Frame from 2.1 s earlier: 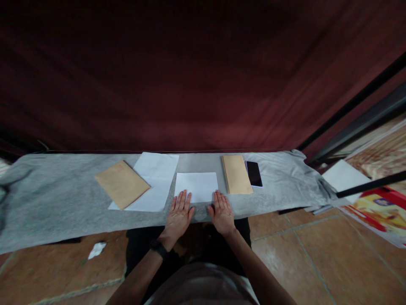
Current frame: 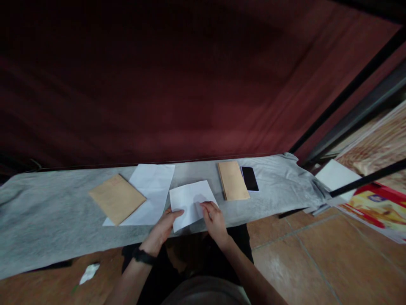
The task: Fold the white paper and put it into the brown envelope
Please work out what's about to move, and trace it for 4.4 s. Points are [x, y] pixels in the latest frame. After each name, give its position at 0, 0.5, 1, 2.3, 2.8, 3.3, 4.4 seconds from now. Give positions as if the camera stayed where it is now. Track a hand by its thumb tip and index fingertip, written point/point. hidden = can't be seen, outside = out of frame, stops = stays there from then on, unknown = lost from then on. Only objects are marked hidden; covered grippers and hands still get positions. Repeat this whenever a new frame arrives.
left hand: [185, 212]/[185, 207] [188, 201]/[187, 199] unknown
right hand: [203, 209]/[197, 206] [208, 205]/[202, 200] [197, 206]/[197, 196] [198, 213]/[198, 201] [205, 216]/[207, 202] [205, 216]/[207, 202] [201, 199]/[204, 187]

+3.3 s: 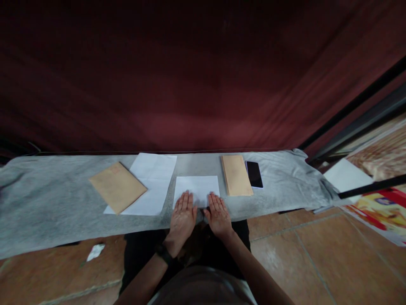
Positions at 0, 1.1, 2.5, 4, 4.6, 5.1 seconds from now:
left hand: [195, 208]/[192, 196] [188, 195]/[184, 183] [192, 186]/[186, 177] [195, 212]/[199, 198] [198, 217]/[200, 201] [196, 218]/[196, 201]
right hand: [206, 210]/[208, 196] [202, 192]/[206, 180] [205, 187]/[210, 177] [198, 213]/[197, 201] [209, 214]/[211, 199] [214, 215]/[218, 200]

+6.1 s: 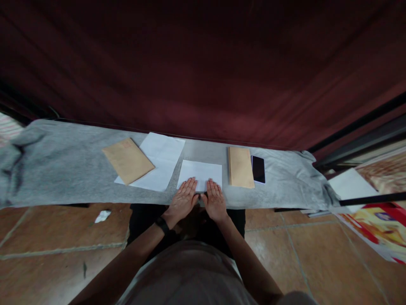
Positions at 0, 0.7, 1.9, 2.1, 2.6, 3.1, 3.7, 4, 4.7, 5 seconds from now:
left hand: [196, 196]/[197, 182] [202, 189]/[200, 177] [197, 183]/[200, 172] [195, 183]/[195, 171] [200, 177]/[200, 166] [200, 177]/[203, 166] [200, 176]/[202, 165] [198, 174]/[197, 163] [200, 182]/[199, 170] [199, 184]/[200, 173]
right hand: [202, 196]/[208, 182] [210, 196]/[216, 183] [202, 184]/[204, 174] [207, 184]/[210, 174] [210, 184]/[214, 174] [200, 174]/[202, 165] [204, 174]/[205, 165] [208, 173]/[211, 164] stops

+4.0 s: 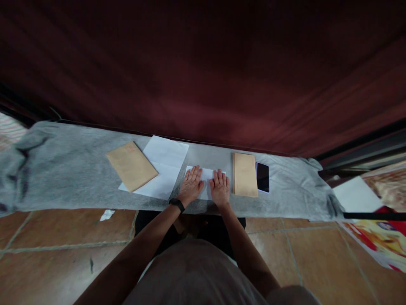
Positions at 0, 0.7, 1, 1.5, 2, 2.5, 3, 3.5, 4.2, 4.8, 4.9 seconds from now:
left hand: [202, 182]/[201, 170] [204, 191]/[204, 178] [203, 193]/[204, 181] [200, 195]/[202, 183] [192, 198]/[191, 184] [190, 187]/[186, 179] [189, 192]/[185, 190] [200, 210]/[200, 211] [190, 192]/[191, 191] [190, 189]/[189, 183] [190, 189]/[188, 181]
right hand: [212, 181]/[215, 172] [213, 182]/[218, 173] [212, 185]/[216, 174] [208, 199]/[211, 186] [215, 202]/[221, 189] [218, 200]/[223, 189] [206, 204]/[203, 191] [214, 203]/[204, 196] [217, 202]/[214, 198] [219, 194]/[221, 185] [219, 194]/[221, 184]

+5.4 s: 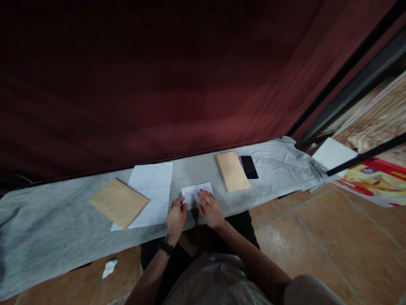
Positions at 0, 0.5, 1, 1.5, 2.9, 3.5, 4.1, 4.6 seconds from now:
left hand: [184, 204]/[184, 200] [203, 207]/[200, 195] [194, 210]/[191, 196] [206, 200]/[203, 191] [197, 199]/[190, 188] [200, 209]/[197, 197] [205, 217]/[201, 203] [200, 220]/[197, 206]
right hand: [200, 205]/[198, 194] [200, 210]/[198, 196] [209, 207]/[210, 194] [206, 214]/[204, 201] [205, 198]/[206, 186] [206, 198]/[207, 186] [206, 199]/[207, 186] [209, 215]/[208, 202]

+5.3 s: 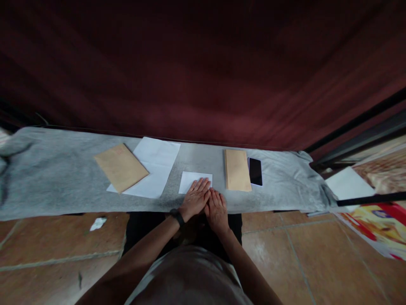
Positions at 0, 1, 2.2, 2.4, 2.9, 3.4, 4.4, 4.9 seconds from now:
left hand: [208, 194]/[211, 184] [198, 196]/[195, 182] [187, 188]/[179, 171] [190, 191]/[184, 181] [183, 188]/[179, 173] [186, 182]/[182, 168] [201, 198]/[198, 184] [195, 201]/[190, 186]
right hand: [206, 205]/[207, 193] [206, 204]/[208, 192] [207, 189]/[202, 185] [206, 188]/[203, 187] [212, 188]/[212, 190] [212, 189]/[213, 187] [199, 200]/[197, 187] [205, 202]/[209, 189]

